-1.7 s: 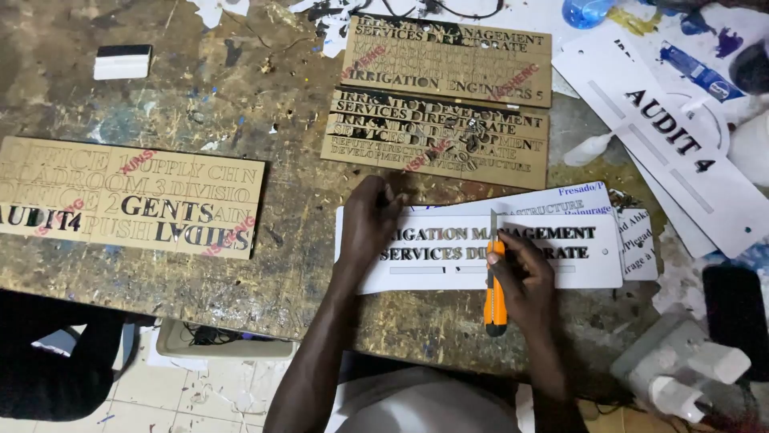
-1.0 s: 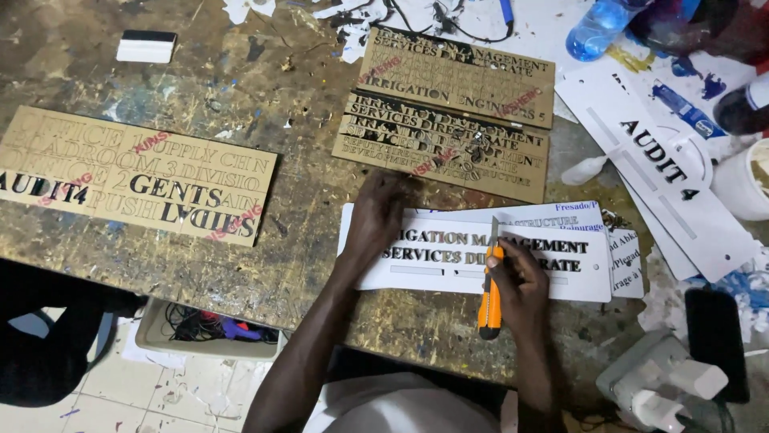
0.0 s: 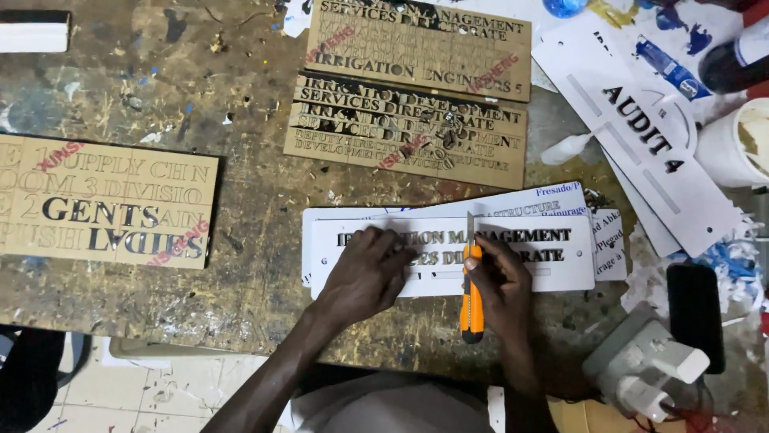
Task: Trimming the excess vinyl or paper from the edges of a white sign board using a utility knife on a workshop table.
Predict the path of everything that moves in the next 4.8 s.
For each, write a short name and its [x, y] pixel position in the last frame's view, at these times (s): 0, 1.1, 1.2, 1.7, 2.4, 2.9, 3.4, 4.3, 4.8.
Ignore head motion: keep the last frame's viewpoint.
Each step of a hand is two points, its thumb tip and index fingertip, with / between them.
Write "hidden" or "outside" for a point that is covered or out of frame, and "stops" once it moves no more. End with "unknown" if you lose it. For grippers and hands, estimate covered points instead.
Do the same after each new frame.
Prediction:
orange utility knife: [472, 289] [527, 256] [520, 255] [466, 315] [446, 308] [447, 309] [448, 308] [467, 299] [472, 260]
left hand: [404, 272]/[410, 262] [350, 194]/[372, 183] [354, 195]/[371, 182] [411, 259]/[413, 252] [415, 277]/[418, 259] [423, 276]/[420, 260] [422, 274]/[425, 264] [412, 277]/[430, 263] [395, 250]/[410, 224]
right hand: [472, 263]/[476, 239] [540, 223]/[535, 195] [534, 225]/[525, 197] [441, 298]/[443, 273] [434, 308]/[431, 280] [432, 312]/[434, 285] [435, 312]/[435, 285] [456, 299]/[452, 282] [454, 266]/[443, 254]

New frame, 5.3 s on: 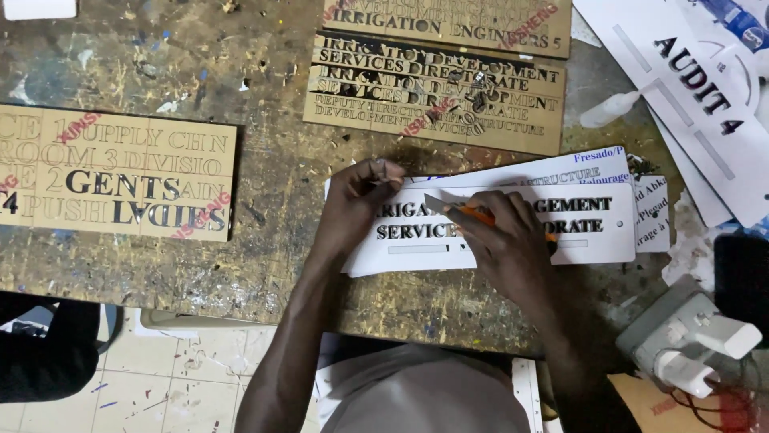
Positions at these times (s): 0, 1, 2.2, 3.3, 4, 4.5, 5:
orange utility knife: [483, 218] [491, 311] [468, 310] [469, 312] [474, 309] [481, 308] [484, 306]
left hand: [401, 185]/[405, 174] [423, 234]/[430, 228] [429, 260]/[447, 240] [430, 254]/[451, 242] [430, 245]/[453, 234] [445, 231]/[450, 224] [452, 223]/[454, 219]
right hand: [464, 230]/[448, 214] [477, 271]/[474, 248] [468, 274]/[467, 244] [465, 273]/[463, 246] [474, 268]/[471, 242] [479, 267]/[476, 241] [481, 266]/[478, 240]

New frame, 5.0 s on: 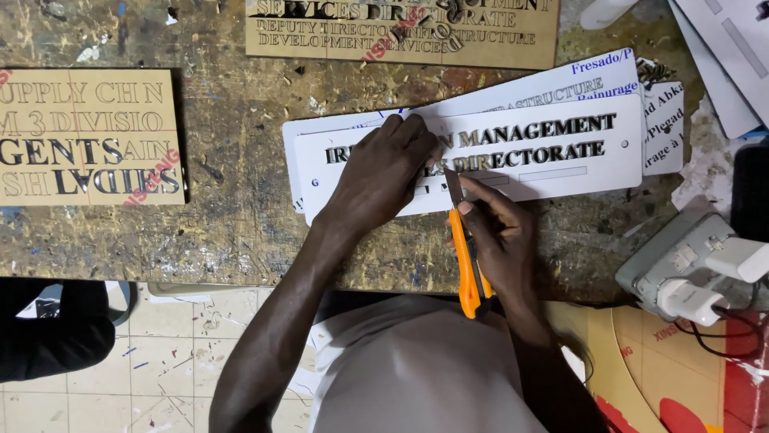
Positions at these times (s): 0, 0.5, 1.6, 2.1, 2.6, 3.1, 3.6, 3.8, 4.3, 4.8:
orange utility knife: [467, 250] [469, 244] [451, 215] [434, 230] [441, 228] stops
left hand: [427, 160]/[430, 156] [419, 139]/[425, 128] [419, 178]/[423, 156] [409, 183]/[416, 155] [420, 184]/[425, 161] [421, 186]/[426, 161] [421, 184]/[428, 169] [424, 186]/[424, 166] [421, 187]/[433, 169] [422, 187]/[431, 171]
right hand: [463, 206]/[459, 177] [467, 205]/[464, 174] [424, 209]/[432, 179] [412, 223]/[416, 190] [419, 223]/[427, 197] stops

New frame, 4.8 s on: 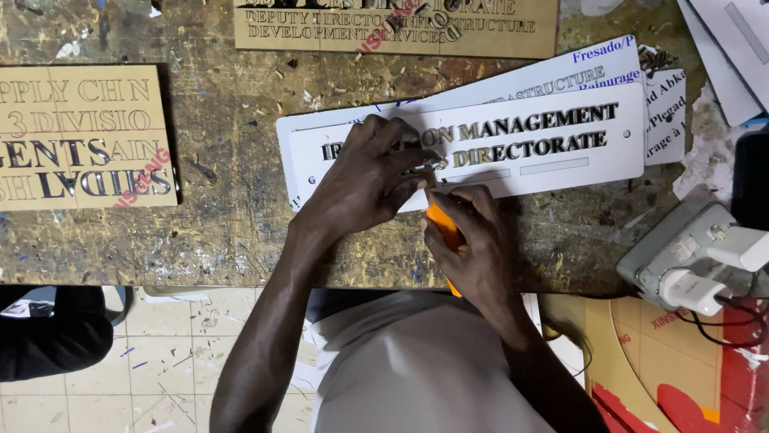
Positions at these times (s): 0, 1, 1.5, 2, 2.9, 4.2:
orange utility knife: [445, 227] [461, 220] [449, 217] [448, 219] [448, 220] [478, 233]
left hand: [422, 185]/[431, 168] [406, 165]/[422, 154] [409, 164]/[421, 156] [411, 166]/[424, 155] [405, 168]/[436, 167] [379, 106]/[379, 112]
right hand: [421, 222]/[428, 197] [443, 216]/[450, 190] [430, 215]/[435, 188] [428, 213]/[432, 187] [432, 217]/[439, 195] [478, 212]/[466, 186]

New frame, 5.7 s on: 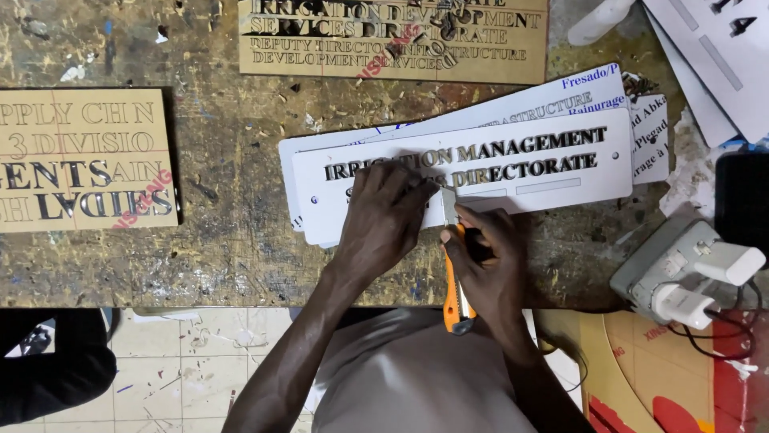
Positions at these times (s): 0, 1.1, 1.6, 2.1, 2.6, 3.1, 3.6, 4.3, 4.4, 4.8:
orange utility knife: [455, 267] [479, 240] [476, 235] [473, 243] [462, 246] [461, 246] [467, 242] stops
left hand: [423, 199]/[433, 191] [419, 169]/[408, 145] [390, 115]/[384, 116] [432, 171]/[428, 169] [437, 212]/[436, 187] [436, 215]/[441, 183] [441, 215]/[445, 186] [445, 218]/[442, 183] [444, 218]/[441, 185] [439, 219]/[442, 195]
right hand: [447, 233]/[458, 204] [471, 217]/[488, 180] [477, 225]/[487, 189] [455, 240]/[454, 210] [443, 246]/[446, 216] [442, 249]/[446, 219] [449, 247]/[449, 218] [453, 248]/[453, 218] [454, 249]/[454, 219] [465, 247]/[456, 212]

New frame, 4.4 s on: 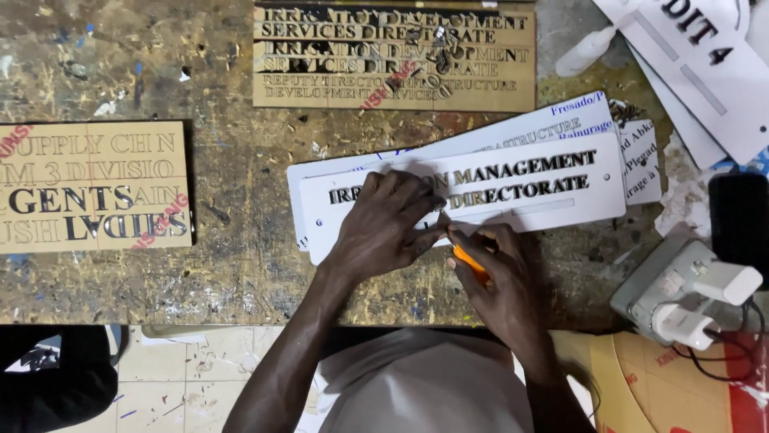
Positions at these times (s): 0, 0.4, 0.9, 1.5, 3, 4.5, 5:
orange utility knife: [469, 261] [469, 261] [476, 250] [502, 236] [477, 254] [468, 248] [466, 249]
left hand: [442, 236]/[438, 204] [437, 236]/[440, 213] [422, 229]/[434, 200] [432, 222]/[431, 202] [444, 206]/[442, 201] [444, 202]/[459, 200] [434, 205]/[458, 201]
right hand: [453, 265]/[452, 237] [464, 264]/[453, 229] [462, 255]/[454, 224] [486, 245]/[471, 228] [464, 258]/[453, 235] [451, 254]/[449, 232] [450, 256]/[448, 231]

